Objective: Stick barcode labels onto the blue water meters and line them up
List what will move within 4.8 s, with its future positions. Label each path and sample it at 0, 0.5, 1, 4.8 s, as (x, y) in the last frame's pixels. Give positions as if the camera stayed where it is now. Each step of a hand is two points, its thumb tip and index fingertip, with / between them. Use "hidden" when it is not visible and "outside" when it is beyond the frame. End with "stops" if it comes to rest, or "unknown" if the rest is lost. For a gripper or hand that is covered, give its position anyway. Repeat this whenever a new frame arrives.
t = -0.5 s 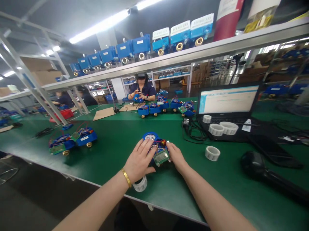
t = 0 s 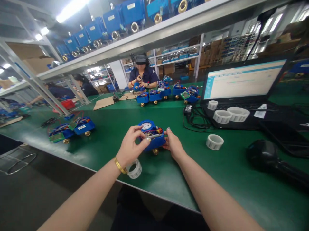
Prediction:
large barcode label roll: (238, 114) (238, 114) (238, 114) (208, 133)
left hand: (148, 140)/(146, 141) (141, 125)/(146, 131) (141, 125)/(144, 133) (171, 185)/(175, 175)
right hand: (167, 128)/(161, 133) (167, 129)/(161, 134) (167, 129)/(161, 134) (220, 142)/(219, 146)

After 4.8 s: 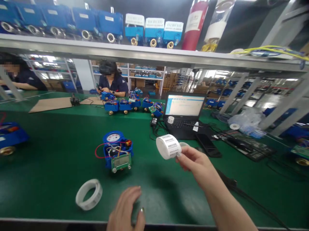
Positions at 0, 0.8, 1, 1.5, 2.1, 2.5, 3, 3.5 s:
large barcode label roll: (168, 146) (135, 201) (136, 200) (137, 204) (136, 204) (133, 212) (136, 215) (139, 212)
left hand: (136, 208)/(140, 194) (131, 213)/(133, 209) (126, 213)/(128, 214) (127, 215)/(129, 215) (127, 218)/(129, 216) outside outside outside/(142, 225)
right hand: (176, 155)/(175, 157) (137, 219)/(144, 229) (143, 221)/outside (142, 222)/outside (153, 213)/(156, 213) (150, 213)/(147, 203) (157, 209)/(154, 202) (158, 204)/(153, 195)

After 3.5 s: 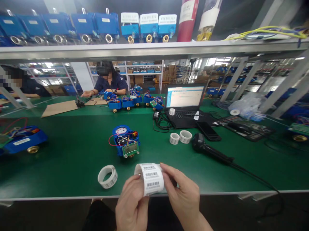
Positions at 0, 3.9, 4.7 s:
large barcode label roll: (150, 178) (179, 153) (179, 153)
left hand: (145, 193)/(153, 185) (125, 164)/(127, 147) (119, 138)/(117, 146)
right hand: (164, 172)/(160, 167) (181, 162)/(179, 161) (137, 145)/(135, 147)

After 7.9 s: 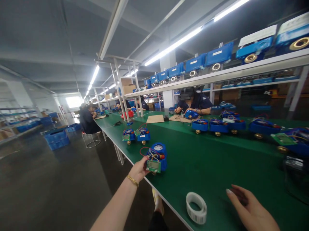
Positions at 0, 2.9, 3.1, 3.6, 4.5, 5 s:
blue water meter with circuit board: (156, 158) (139, 146) stops
blue water meter with circuit board: (292, 141) (227, 155) (218, 171) (220, 182) (221, 179) (226, 180)
right hand: (230, 189)/(232, 189) (237, 159)/(228, 159) (232, 180)/(221, 178) (242, 222)/(220, 191) (232, 173)/(233, 179) (234, 186)/(233, 182)

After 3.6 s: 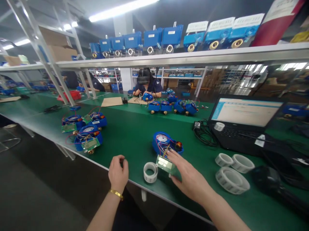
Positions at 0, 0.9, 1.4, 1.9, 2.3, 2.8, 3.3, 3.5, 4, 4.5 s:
small barcode label roll: (150, 172) (150, 172) (150, 172) (150, 172) (147, 171) (152, 181) (165, 193) (165, 194) (166, 193) (165, 195)
left hand: (124, 159)/(124, 159) (124, 159)/(124, 158) (124, 159)/(123, 158) (135, 163)/(134, 159) (146, 178)/(144, 178) (154, 190)/(152, 184) (163, 201)/(160, 204) (161, 201)/(161, 206) (156, 198)/(156, 202) (159, 200)/(159, 206)
right hand: (177, 171)/(167, 157) (175, 142)/(174, 146) (176, 151)/(175, 147) (177, 171)/(174, 153) (189, 178)/(186, 169) (172, 197)/(168, 195) (172, 203)/(176, 211) (174, 206)/(180, 213) (180, 205)/(186, 213) (179, 203)/(180, 212)

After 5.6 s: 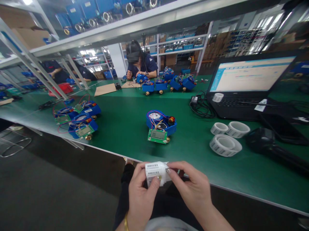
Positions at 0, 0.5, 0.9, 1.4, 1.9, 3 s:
small barcode label roll: (156, 173) (156, 167) (152, 156) (132, 142) (136, 140) hidden
left hand: (157, 176)/(160, 172) (157, 172)/(154, 163) (149, 162)/(149, 155) (132, 144)/(130, 144) (140, 143)/(136, 130) (151, 140)/(148, 129)
right hand: (171, 169)/(168, 170) (170, 164)/(166, 166) (166, 158)/(165, 160) (184, 134)/(182, 136) (179, 131)/(177, 134) (174, 130)/(173, 132)

